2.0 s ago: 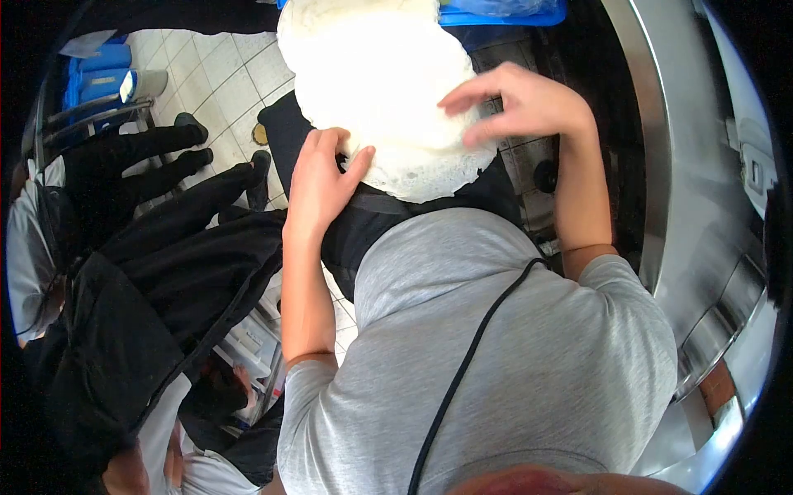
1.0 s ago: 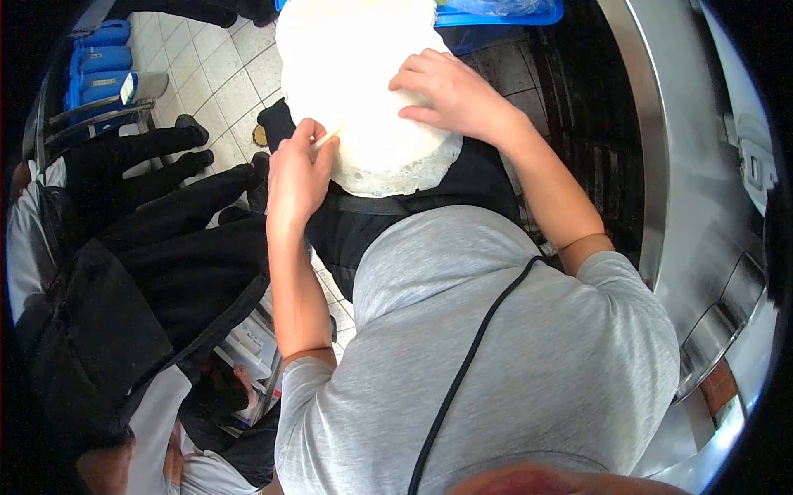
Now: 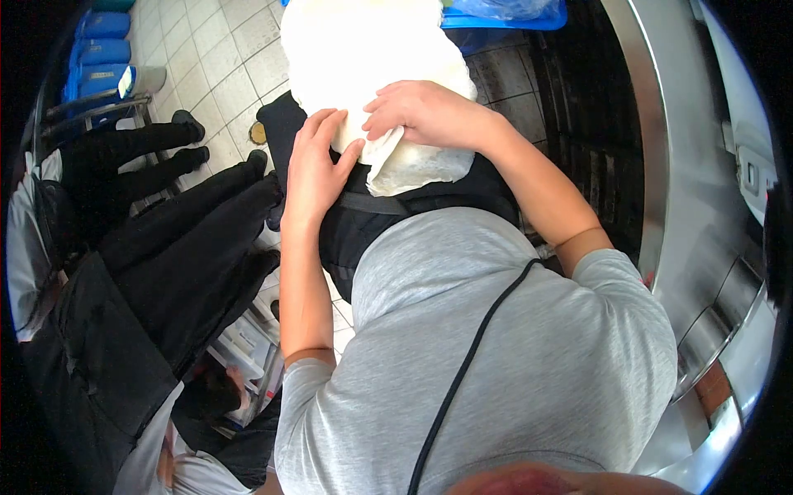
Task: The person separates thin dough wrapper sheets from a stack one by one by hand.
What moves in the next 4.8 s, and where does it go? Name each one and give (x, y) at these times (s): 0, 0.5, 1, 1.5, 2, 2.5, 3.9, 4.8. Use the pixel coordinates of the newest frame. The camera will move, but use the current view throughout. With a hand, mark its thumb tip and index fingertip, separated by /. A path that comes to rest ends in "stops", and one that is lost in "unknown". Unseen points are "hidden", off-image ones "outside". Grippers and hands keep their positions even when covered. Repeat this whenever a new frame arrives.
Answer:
thin white dough wrapper sheet: (411, 158) (428, 151) (443, 145) (505, 135) (540, 121) (563, 110) (472, 96) (395, 118)
left hand: (358, 141)/(344, 113) (365, 141)/(342, 112) (367, 143)/(343, 110) (370, 142)/(346, 110) (374, 139)/(354, 109) (430, 122)/(435, 86) (438, 142)/(418, 110) (357, 105)/(375, 96)
right hand: (398, 131)/(374, 131) (422, 123)/(400, 122) (442, 121)/(420, 118) (518, 120)/(506, 117) (549, 115)/(540, 110) (582, 106)/(567, 110) (454, 39)/(402, 64) (417, 84)/(416, 89)

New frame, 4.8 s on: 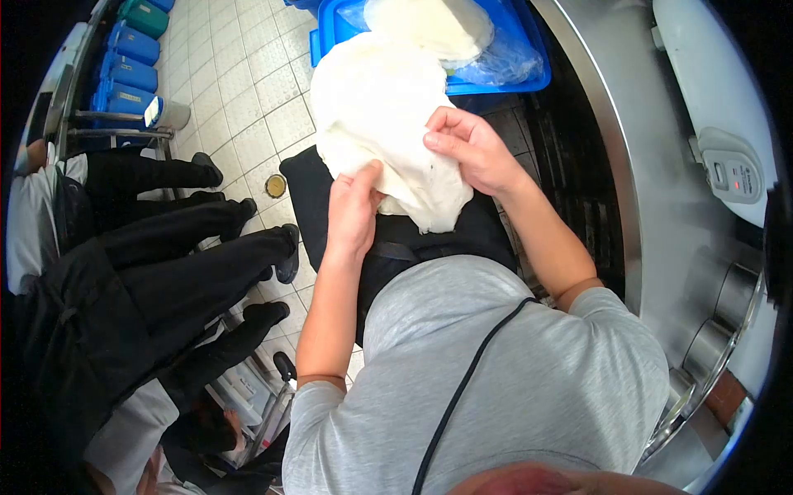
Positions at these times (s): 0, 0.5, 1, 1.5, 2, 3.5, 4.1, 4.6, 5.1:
thin white dough wrapper sheet: (406, 167) (424, 145) (426, 159) (441, 80) (424, 35) (449, 46) stops
left hand: (375, 158)/(389, 151) (337, 163)/(355, 152) (357, 159)/(374, 162) (333, 149)/(340, 140) (353, 151)/(358, 145) (357, 88)/(358, 81) (347, 81)/(345, 75) (351, 102)/(353, 92) (351, 97)/(350, 92)
right hand: (424, 140)/(422, 145) (524, 81)/(479, 82) (424, 160)/(413, 119) (461, 60)/(455, 45) (454, 13)/(455, 19) (386, 89)/(380, 82) (380, 91)/(379, 87) (377, 96)/(376, 92) (378, 86)/(377, 82)

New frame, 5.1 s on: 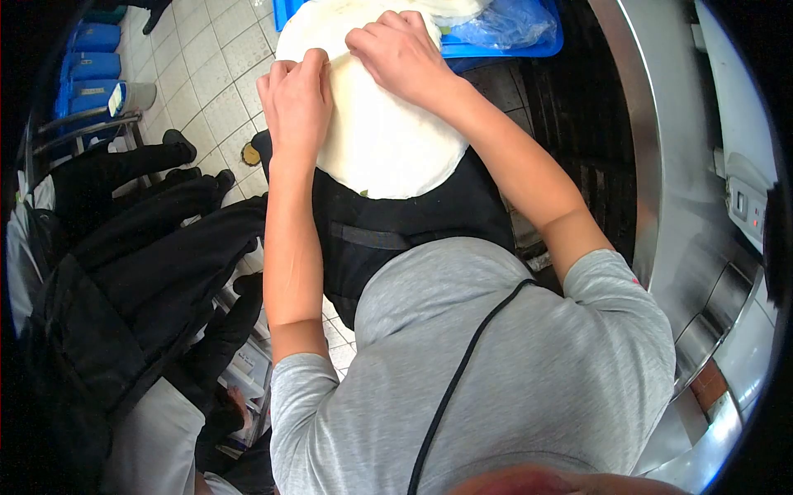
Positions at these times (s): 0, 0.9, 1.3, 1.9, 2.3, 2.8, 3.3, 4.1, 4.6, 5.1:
left hand: (327, 69)/(325, 63) (326, 83)/(316, 77) (303, 91)/(299, 79) (299, 107)/(289, 100) (305, 110)/(297, 107) (307, 124)/(291, 120) (320, 146)/(300, 153) (333, 155)/(320, 152) (345, 162)/(339, 147) (367, 172)/(357, 170)
right hand: (360, 53)/(359, 49) (377, 58)/(378, 54) (395, 53)/(393, 50) (411, 56)/(413, 51) (430, 70)/(412, 60) (422, 74)/(424, 63) (423, 75)/(426, 66) (424, 76)/(432, 68) (431, 78)/(438, 75) (434, 86)/(439, 73)

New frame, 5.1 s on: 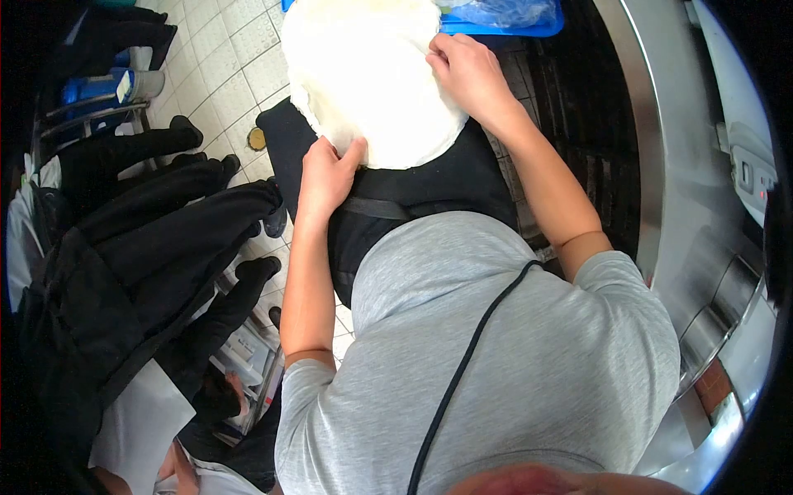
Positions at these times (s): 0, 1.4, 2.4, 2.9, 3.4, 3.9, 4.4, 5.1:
thin white dough wrapper sheet: (382, 100) (388, 100) (377, 111) (381, 124) (384, 132) (396, 134) (406, 134) (420, 137)
left hand: (365, 138)/(356, 139) (322, 68)/(300, 72) (330, 90)/(327, 82) (346, 110)/(343, 105) (355, 116)/(354, 110) (369, 124)/(368, 110) (391, 132)/(389, 117) (415, 154)/(411, 140)
right hand: (431, 57)/(435, 46) (376, 43)/(385, 15) (371, 70)/(366, 62) (376, 92)/(373, 79) (372, 101)/(338, 65) (389, 99)/(362, 88) (407, 105)/(384, 100) (436, 128)/(415, 126)

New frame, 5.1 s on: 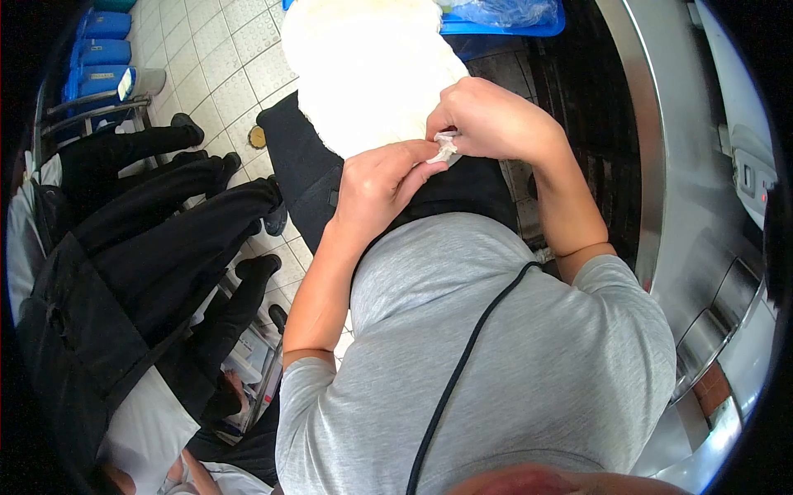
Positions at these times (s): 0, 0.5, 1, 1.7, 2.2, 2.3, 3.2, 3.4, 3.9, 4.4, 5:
thin white dough wrapper sheet: (442, 147) (421, 145) (403, 118) (397, 111) (393, 113) (393, 114) (393, 129) (397, 133) (395, 128) (397, 130) (401, 137)
left hand: (438, 166)/(435, 150) (383, 121)/(348, 96) (311, 63)/(291, 56) (347, 136)/(332, 123) (346, 128)/(336, 129) (345, 129)/(336, 133) (366, 115)/(358, 124) (373, 116)/(360, 125) (380, 112)/(348, 101) (369, 115)/(356, 115) (373, 122)/(366, 121)
right hand: (458, 138)/(436, 135) (463, 137)/(438, 129) (432, 124)/(418, 107) (431, 85)/(429, 57) (428, 88)/(430, 84) (424, 90)/(431, 86) (400, 110)/(408, 106) (392, 112)/(400, 98) (394, 99)/(391, 74) (399, 95)/(392, 87) (394, 105)/(387, 99)

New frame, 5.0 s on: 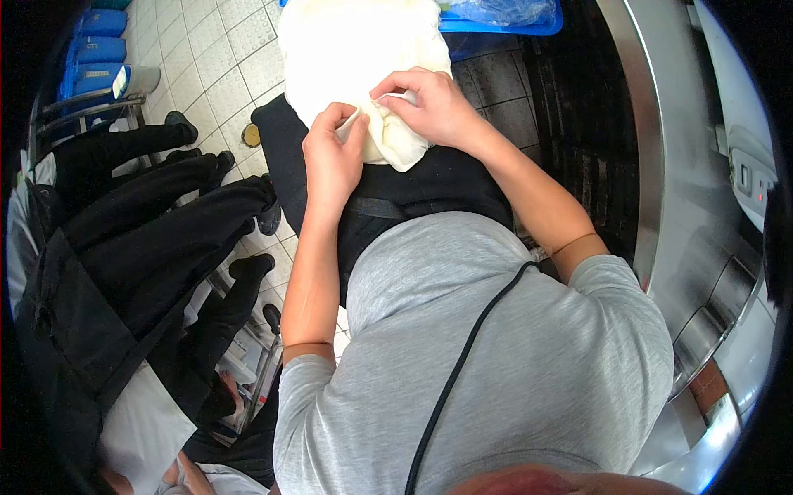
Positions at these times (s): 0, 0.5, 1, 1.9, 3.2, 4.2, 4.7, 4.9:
thin white dough wrapper sheet: (392, 132) (403, 146) (400, 154) (416, 162) (392, 135) outside outside outside
left hand: (363, 117)/(357, 116) (381, 139)/(377, 125) (371, 156)/(364, 140) (397, 159)/(388, 152) (311, 139)/(320, 127) (278, 129)/(303, 124) (310, 126)/(323, 129) (313, 115)/(324, 118)
right hand: (385, 100)/(378, 94) (398, 112)/(382, 95) (414, 130)/(396, 125) (417, 148)/(417, 139) (446, 68)/(392, 70) outside outside outside

